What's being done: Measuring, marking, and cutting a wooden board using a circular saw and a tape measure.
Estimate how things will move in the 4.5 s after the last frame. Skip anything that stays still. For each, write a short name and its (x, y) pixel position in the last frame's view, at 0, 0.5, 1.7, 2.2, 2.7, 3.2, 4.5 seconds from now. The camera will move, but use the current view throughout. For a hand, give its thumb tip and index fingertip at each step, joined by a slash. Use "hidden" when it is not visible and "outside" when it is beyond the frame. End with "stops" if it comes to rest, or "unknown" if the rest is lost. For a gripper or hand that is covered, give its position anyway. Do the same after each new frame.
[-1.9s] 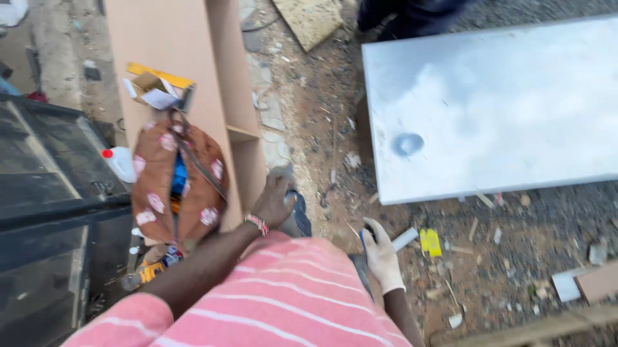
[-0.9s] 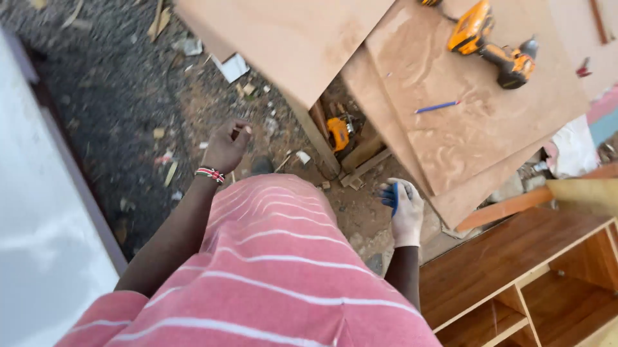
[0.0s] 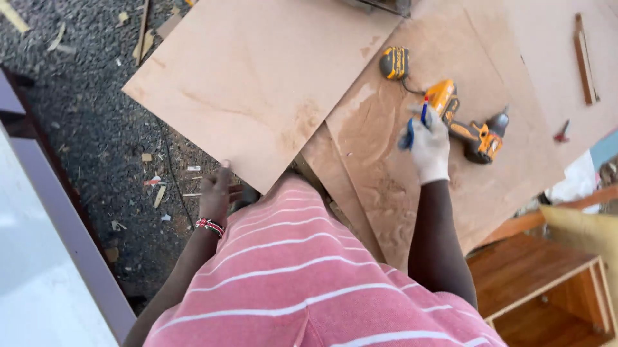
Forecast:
blue pencil with red end: (424, 114) (389, 61) (172, 121) (107, 177) (188, 119) (283, 81) (345, 34)
orange and black tape measure: (394, 63) (385, 66) (190, 130) (144, 177) (201, 127) (276, 96) (329, 50)
long wooden board: (266, 77) (296, 47) (274, 35) (270, 51) stops
left hand: (228, 168)/(225, 180) (262, 168)/(257, 168) (121, 168)/(121, 163) (120, 184)/(124, 172) (91, 201)/(92, 198) (101, 194)/(101, 198) (100, 196)/(93, 187)
right hand: (412, 124)/(406, 117) (372, 74)/(392, 57) (190, 149)/(183, 119) (154, 188)/(123, 170) (218, 138)/(195, 118) (300, 101)/(280, 79) (351, 48)/(339, 31)

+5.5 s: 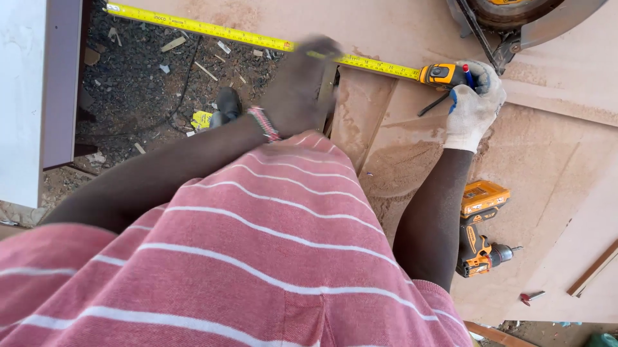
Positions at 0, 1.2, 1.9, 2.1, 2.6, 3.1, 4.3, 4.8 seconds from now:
blue pencil with red end: (469, 77) (418, 41) (397, 51) (397, 51) (395, 52) (396, 50) (425, 63) (450, 92)
orange and black tape measure: (443, 74) hidden (455, 78) (455, 78) (455, 78) (455, 78) (455, 78) (446, 80)
left hand: (330, 90)/(337, 58) (413, 144)/(419, 90) (411, 137)/(413, 110) (412, 138)/(414, 109) (408, 128)/(411, 112) (410, 136)/(412, 113) (400, 138)/(412, 97) (347, 86)/(368, 49)
right hand: (460, 93)/(458, 68) (418, 21)/(383, 37) (367, 54)/(362, 58) (366, 54)/(361, 58) (366, 55)/(361, 60) (367, 54)/(362, 58) (410, 40)/(401, 30) (441, 92)/(444, 64)

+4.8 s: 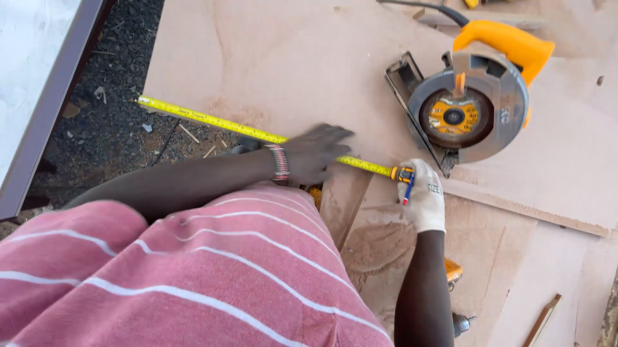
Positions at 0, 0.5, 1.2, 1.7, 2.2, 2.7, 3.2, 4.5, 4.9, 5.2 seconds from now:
blue pencil with red end: (409, 187) (409, 71) (456, 58) (470, 77) (467, 59) (496, 23) (422, 6) (418, 5) stops
orange and black tape measure: (406, 174) (405, 57) (453, 51) (458, 60) (463, 41) (461, 33) stops
left hand: (332, 176)/(349, 151) outside outside (345, 26)/outside (428, 91)/(432, 38) (429, 87)/(430, 38) (424, 85)/(413, 74) (424, 84)/(417, 71) (423, 83)/(415, 73) (423, 85)/(415, 75)
right hand: (403, 186)/(404, 166) (404, 57)/(405, 41) (456, 57)/(460, 45) (461, 67)/(466, 47) (469, 48)/(474, 30) (479, 9)/outside (396, 6)/(389, 4) (390, 7)/(384, 10) stops

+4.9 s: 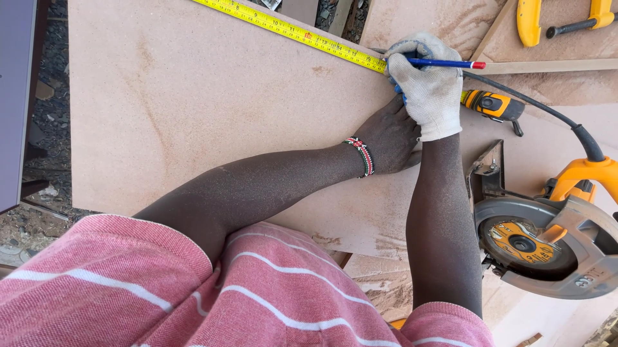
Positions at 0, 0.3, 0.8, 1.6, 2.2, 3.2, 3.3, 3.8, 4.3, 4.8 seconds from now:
blue pencil with red end: (437, 63) (438, 62) (437, 62) (507, 142) (466, 130) (414, 283) (427, 298) (322, 225) (318, 243) (293, 257)
orange and black tape measure: (495, 105) (495, 105) (495, 105) (494, 106) (457, 128) (419, 295) (420, 285) (423, 302) stops
white-faced wooden straightedge strip: (550, 67) (550, 67) (550, 67) (550, 67) (550, 67) (460, 14) (445, 6) (353, 125) (345, 156) (342, 171)
left hand: (432, 153)/(426, 129) (431, 154)/(426, 131) (430, 154)/(419, 135) (431, 154)/(447, 96) (419, 133)/(439, 80) (471, 13)/outside (416, 49)/(399, 2) (313, 218)/(303, 201) (368, 46)/(358, 22) (358, 51)/(354, 27)
right hand: (397, 57)/(388, 60) (398, 55)/(388, 60) (398, 54)/(388, 58) (512, 111)/(525, 119) (455, 127)/(492, 131) (407, 286)/(427, 299) (418, 287)/(436, 302) (318, 209)/(336, 206) (297, 230)/(321, 234) (281, 249)/(289, 257)

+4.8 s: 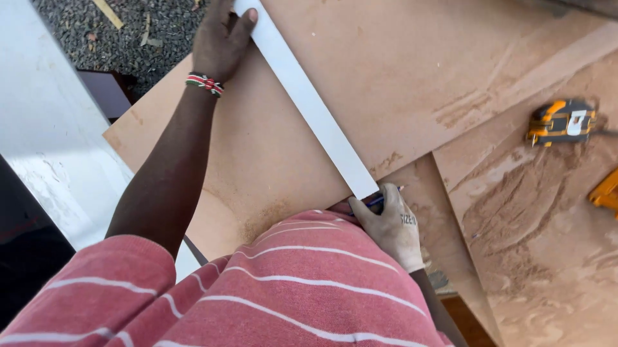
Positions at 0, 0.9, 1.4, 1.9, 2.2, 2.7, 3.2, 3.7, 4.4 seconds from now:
blue pencil with red end: (375, 200) (359, 203) (361, 203) (360, 203) (360, 202) stops
left hand: (255, 14)/(242, 4) (241, 9)/(217, 30) (241, 8)/(216, 33) (240, 9)/(215, 33) (238, 9)/(212, 33) (254, 8)/(244, 1) (253, 11)/outside (253, 12)/outside (255, 9)/outside
right hand: (354, 201)/(375, 204) (348, 198)/(369, 202) (352, 200)/(370, 202) (353, 199)/(370, 201) (353, 199)/(370, 200) (364, 186)/(371, 204) stops

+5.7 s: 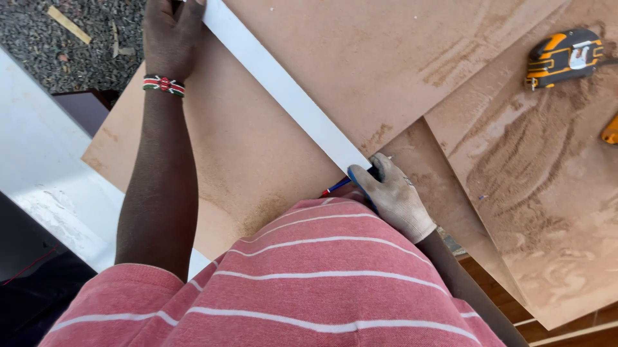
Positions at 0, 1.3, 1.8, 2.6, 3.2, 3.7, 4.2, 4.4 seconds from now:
blue pencil with red end: (350, 178) (558, 216) hidden hidden hidden (567, 199) stops
white-faced wooden straightedge strip: (282, 85) (294, 81) stops
yellow C-clamp: hidden hidden outside outside (406, 243) (399, 293) (395, 297) (394, 279)
left hand: outside/(187, 6) (232, 217)/(208, 203) (208, 180)/(197, 166) (233, 159)/(216, 149) (222, 260)/(218, 184) (357, 294)/(324, 240) (357, 283)/(324, 231) (359, 287)/(326, 233)
right hand: (354, 170)/(365, 182) (559, 162)/(558, 148) outside outside (439, 253)/(399, 213) (420, 255)/(405, 243) (400, 255)/(396, 253) (400, 244)/(392, 238)

